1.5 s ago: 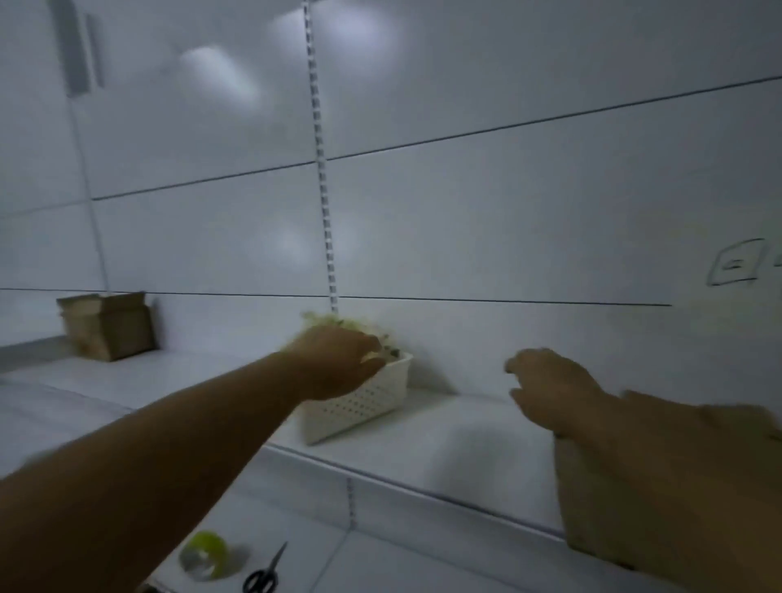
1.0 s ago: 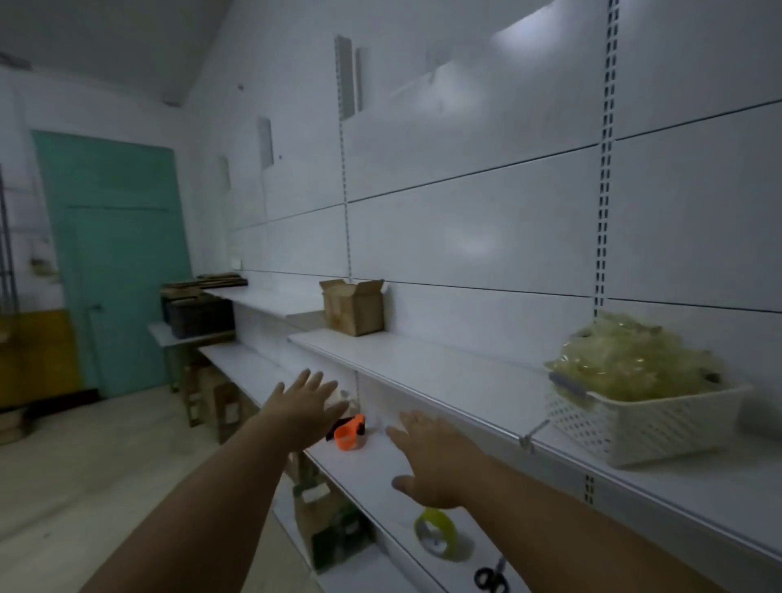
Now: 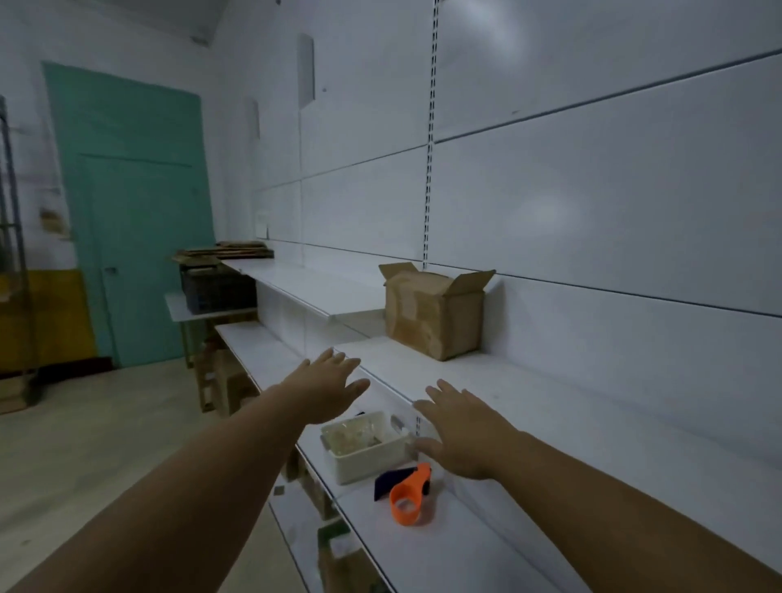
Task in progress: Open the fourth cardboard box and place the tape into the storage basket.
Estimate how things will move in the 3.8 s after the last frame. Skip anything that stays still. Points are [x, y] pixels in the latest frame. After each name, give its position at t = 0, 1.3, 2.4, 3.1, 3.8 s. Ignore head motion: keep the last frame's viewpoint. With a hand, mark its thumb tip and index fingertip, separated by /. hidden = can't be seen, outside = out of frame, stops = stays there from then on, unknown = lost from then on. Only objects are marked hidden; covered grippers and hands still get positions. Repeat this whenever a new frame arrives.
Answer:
brown cardboard box: [435, 312] [429, 308] [448, 357] [446, 358] [463, 371]
left hand: [367, 379]/[359, 354] [401, 329]/[392, 313] [499, 300]/[510, 302] stops
right hand: [412, 434]/[411, 393] [448, 324]/[469, 319] [424, 341]/[442, 308] [433, 323]/[445, 313] [431, 333]/[444, 329]

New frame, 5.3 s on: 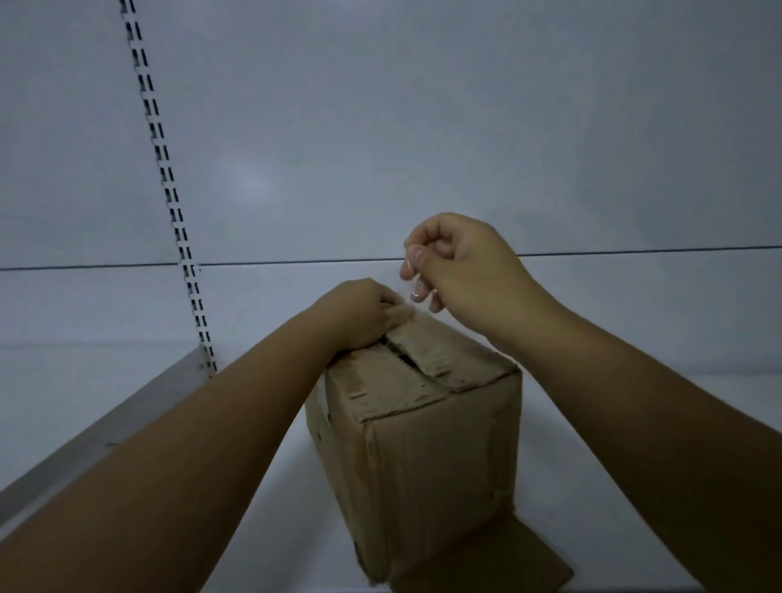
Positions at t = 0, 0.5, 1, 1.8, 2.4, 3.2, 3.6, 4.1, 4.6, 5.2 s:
brown cardboard box: [415, 446] [413, 429] [406, 413] [414, 401] [414, 401] [414, 401] [414, 401] [414, 401] [414, 401] [451, 437]
clear packing tape strip: [413, 297] [412, 287] [299, 300] [452, 97] outside outside hidden hidden hidden hidden
left hand: [413, 306]/[400, 326] [407, 296]/[418, 313] [268, 258]/[287, 244] [468, 79]/[502, 73] outside outside outside outside [677, 273]/[626, 253] [451, 337]/[408, 282]
right hand: [409, 249]/[402, 254] [412, 219]/[417, 253] [343, 365]/[339, 335] [485, 256]/[469, 255] outside outside outside outside outside [496, 365]/[457, 316]

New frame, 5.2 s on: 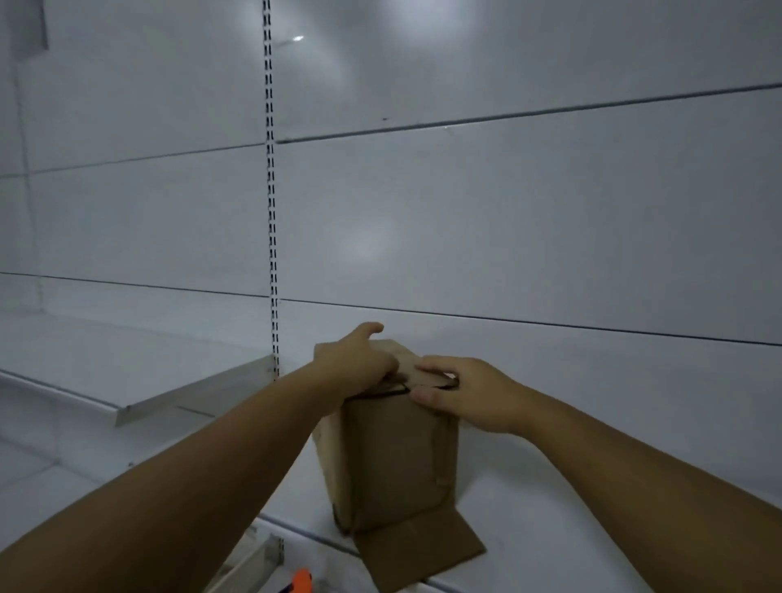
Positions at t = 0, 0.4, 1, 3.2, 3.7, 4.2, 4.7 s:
brown cardboard box: [389, 446] [446, 398] [448, 443] outside hidden hidden hidden
left hand: [393, 366]/[383, 324] [472, 373]/[462, 350] [508, 521]/[490, 462] unknown
right hand: [406, 387]/[408, 354] [517, 278]/[500, 313] [525, 362]/[530, 409] outside unknown

